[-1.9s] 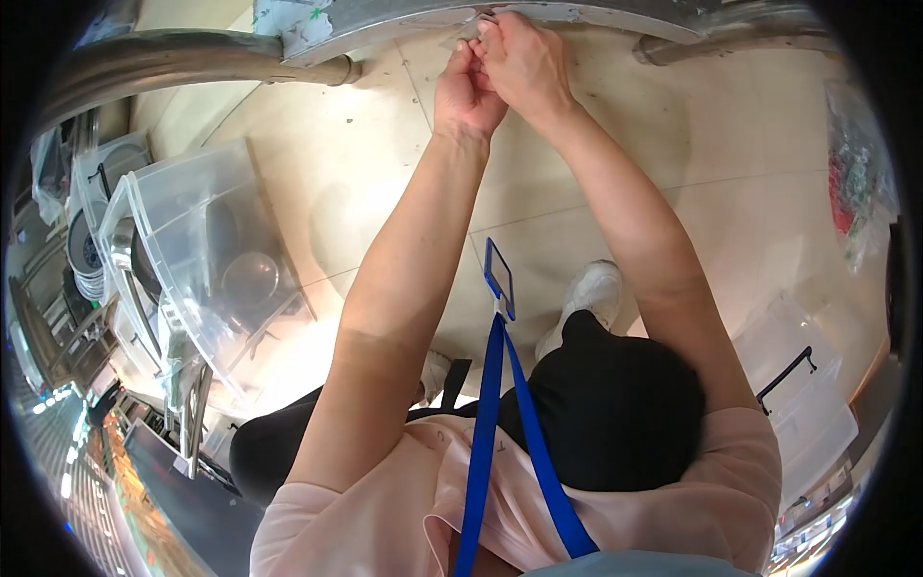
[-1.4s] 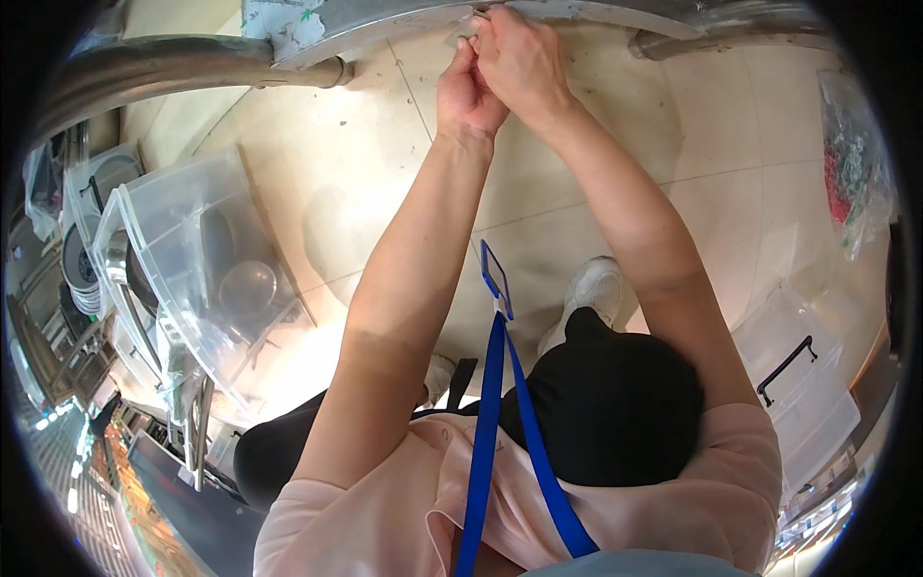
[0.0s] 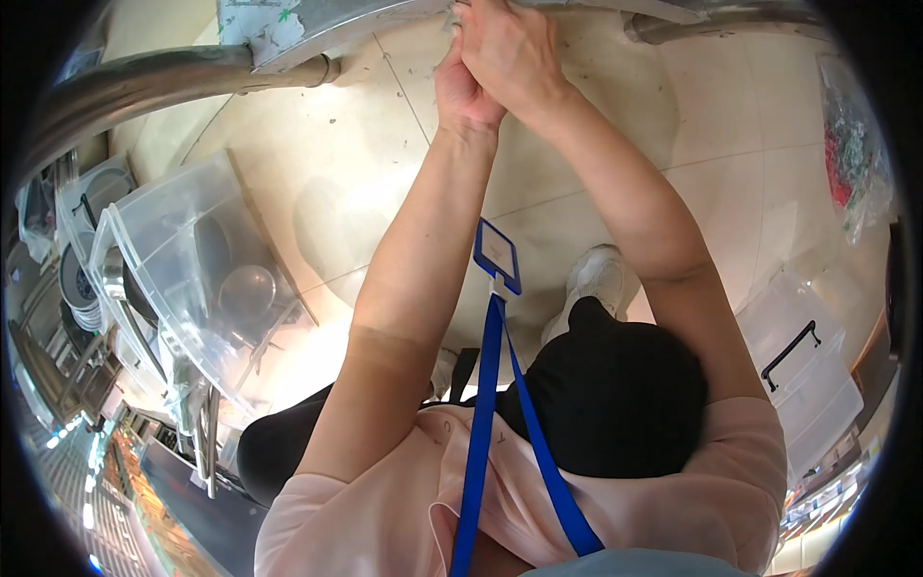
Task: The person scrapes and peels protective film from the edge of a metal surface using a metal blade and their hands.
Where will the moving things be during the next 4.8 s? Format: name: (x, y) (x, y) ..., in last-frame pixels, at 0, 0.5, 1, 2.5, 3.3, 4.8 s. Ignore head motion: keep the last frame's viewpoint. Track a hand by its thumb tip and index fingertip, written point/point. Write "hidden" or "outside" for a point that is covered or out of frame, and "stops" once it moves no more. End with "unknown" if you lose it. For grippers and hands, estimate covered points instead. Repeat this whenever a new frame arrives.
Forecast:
metal snap-off blade: (451, 22) (469, 23) (580, 45) (578, 78) (421, 8) outside
left hand: (448, 30)/(478, 15) (459, 37)/(478, 36) (463, 14)/(442, 19) (430, 24)/(422, 37) (445, 15)/(426, 25) (473, 3)/(461, 16)
right hand: (463, 10)/(475, 13) (498, 6)/(505, 13) (616, 16)/(625, 30) (592, 52)/(598, 68) (466, 15)/(447, 21) (476, 12)/(454, 9)

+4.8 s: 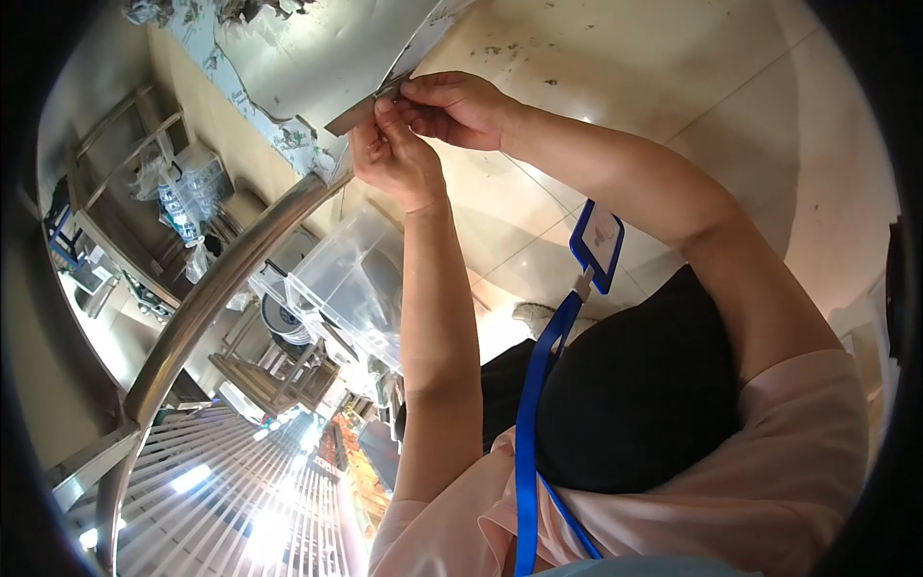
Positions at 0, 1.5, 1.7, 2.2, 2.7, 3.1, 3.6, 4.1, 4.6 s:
metal snap-off blade: (369, 107) (367, 108) (369, 104) (375, 95) (389, 84) (406, 68) (460, 101) (593, 85) (579, 103)
left hand: (385, 99)/(396, 102) (385, 92)/(395, 100) (386, 89)/(398, 96) (395, 81)/(402, 86) (406, 69)/(419, 74) (427, 59)/(436, 67) (440, 108)/(441, 94) (431, 43)/(445, 53) (471, 48)/(486, 59)
right hand: (408, 83)/(394, 93) (410, 79)/(394, 90) (412, 77)/(399, 86) (419, 69)/(412, 80) (434, 60)/(423, 70) (449, 44)/(438, 58) (504, 58)/(500, 72) (629, 61)/(629, 66) (615, 76)/(614, 84)

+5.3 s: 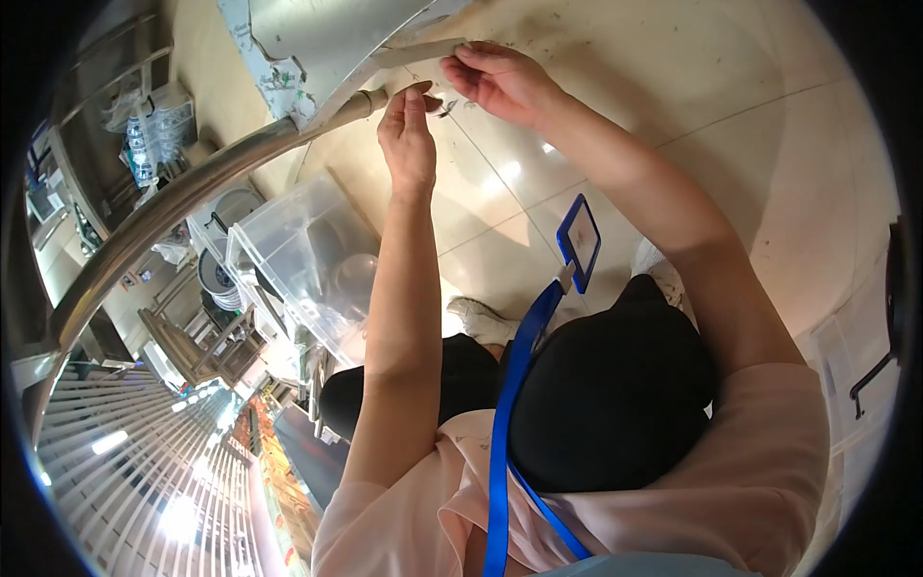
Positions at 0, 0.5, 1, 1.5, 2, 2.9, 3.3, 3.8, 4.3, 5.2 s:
metal snap-off blade: (418, 53) (384, 60) (384, 60) (382, 56) (375, 58) (392, 42) (388, 46) (377, 49) (384, 44) (399, 34)
left hand: (422, 90)/(428, 88) (399, 56)/(404, 64) (396, 57)/(404, 63) (398, 50)/(406, 55) (393, 50)/(396, 57) (415, 34)/(422, 41) (410, 36)/(420, 43) (399, 33)/(411, 46) (408, 30)/(419, 45) (420, 24)/(425, 35)
right hand: (466, 49)/(456, 53) (424, 44)/(411, 51) (425, 45)/(415, 52) (426, 40)/(410, 46) (417, 44)/(396, 52) (440, 33)/(419, 37) (439, 33)/(421, 38) (427, 32)/(410, 41) (434, 29)/(419, 39) (445, 25)/(425, 32)

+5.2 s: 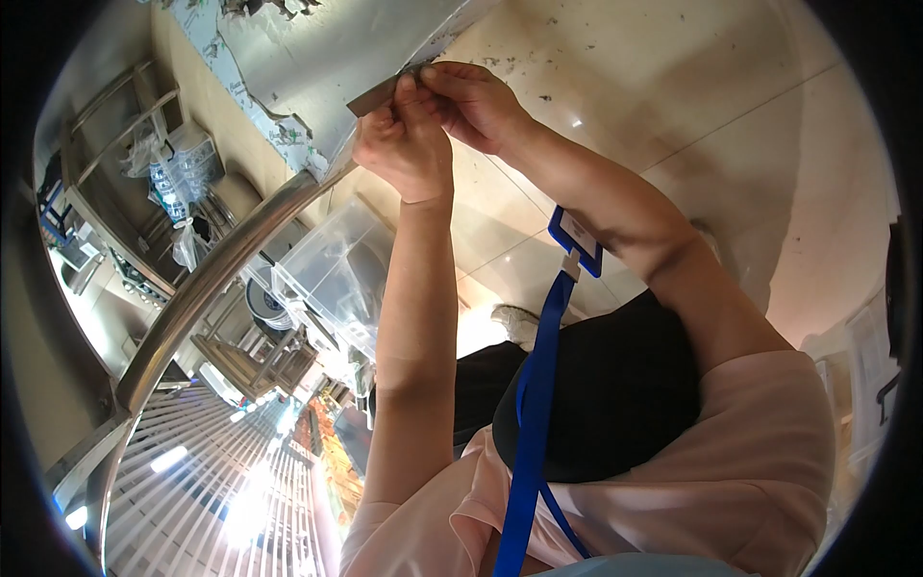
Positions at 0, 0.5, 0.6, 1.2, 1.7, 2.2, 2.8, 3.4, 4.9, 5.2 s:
metal snap-off blade: (387, 91) (398, 79) (400, 75) (420, 58) (435, 47) (433, 46) (395, 126) (394, 159) (398, 172) (389, 178)
scrap of protective film: hidden hidden hidden hidden hidden hidden (448, 40) (450, 36) (473, 47) (470, 95)
left hand: (404, 79)/(413, 87) (417, 67)/(416, 78) (416, 67)/(416, 78) (435, 51)/(437, 74) (449, 43)/(449, 62) (455, 42)/(453, 57) (404, 120)/(415, 117) (402, 152)/(415, 157) (402, 170)/(412, 169) (392, 173)/(403, 174)
right hand: (432, 69)/(414, 80) (446, 61)/(427, 72) (446, 59)/(429, 70) (463, 48)/(449, 62) (471, 43)/(455, 54) (480, 40)/(459, 50) (448, 59)/(456, 31) (459, 38)/(469, 32) (482, 53)/(481, 43) (481, 102)/(481, 93)

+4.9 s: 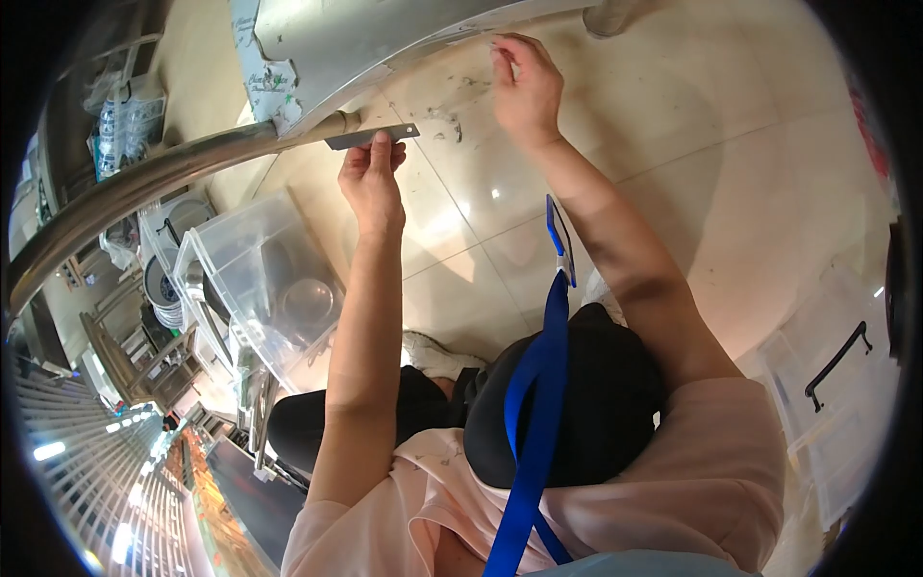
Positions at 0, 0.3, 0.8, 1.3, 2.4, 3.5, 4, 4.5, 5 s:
metal snap-off blade: (372, 136) (361, 139) (362, 142) (385, 108) (418, 58) (454, 33) (512, 15) (525, 24) (430, 97)
scrap of protective film: (490, 45) (464, 86) (479, 99) hidden hidden hidden hidden hidden hidden
left hand: (378, 133)/(385, 138) (366, 135)/(375, 141) (368, 140)/(375, 145) (394, 105)/(398, 109) (437, 59)/(432, 62) (477, 33)/(476, 44) (533, 18)/(522, 33) (549, 30)/(552, 32) (447, 97)/(449, 102)
right hand: (494, 51)/(498, 43) (471, 94)/(474, 87) (483, 108)/(484, 110) (462, 110)/(468, 89) (456, 54)/(441, 51) (493, 39)/(481, 39) (547, 31)/(539, 29) (574, 37)/(569, 33) (524, 60)/(518, 61)

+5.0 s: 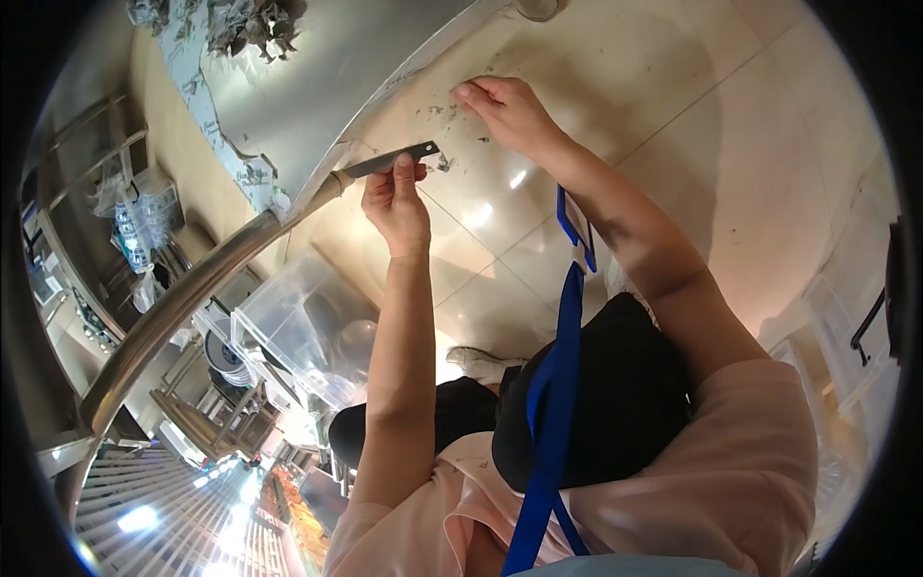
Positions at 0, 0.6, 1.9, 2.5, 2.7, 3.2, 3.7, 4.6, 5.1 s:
metal snap-off blade: (388, 160) (380, 172) (331, 194) (359, 131) (368, 120) (372, 115) (362, 127) (373, 113) (409, 66)
left hand: (403, 155)/(408, 157) (389, 168)/(397, 170) (339, 188)/(346, 187) (374, 126)/(379, 123) (380, 116)/(387, 118) (387, 108)/(389, 111) (381, 118)/(383, 122) (393, 104)/(392, 107) (435, 61)/(435, 73)
right hand: (465, 87)/(462, 87) (513, 11)/(514, 14) (477, 196)/(464, 189) (410, 114)/(399, 113) (404, 103)/(394, 106) (409, 97)/(394, 100) (398, 107)/(381, 111) (409, 96)/(394, 101) (455, 60)/(439, 65)

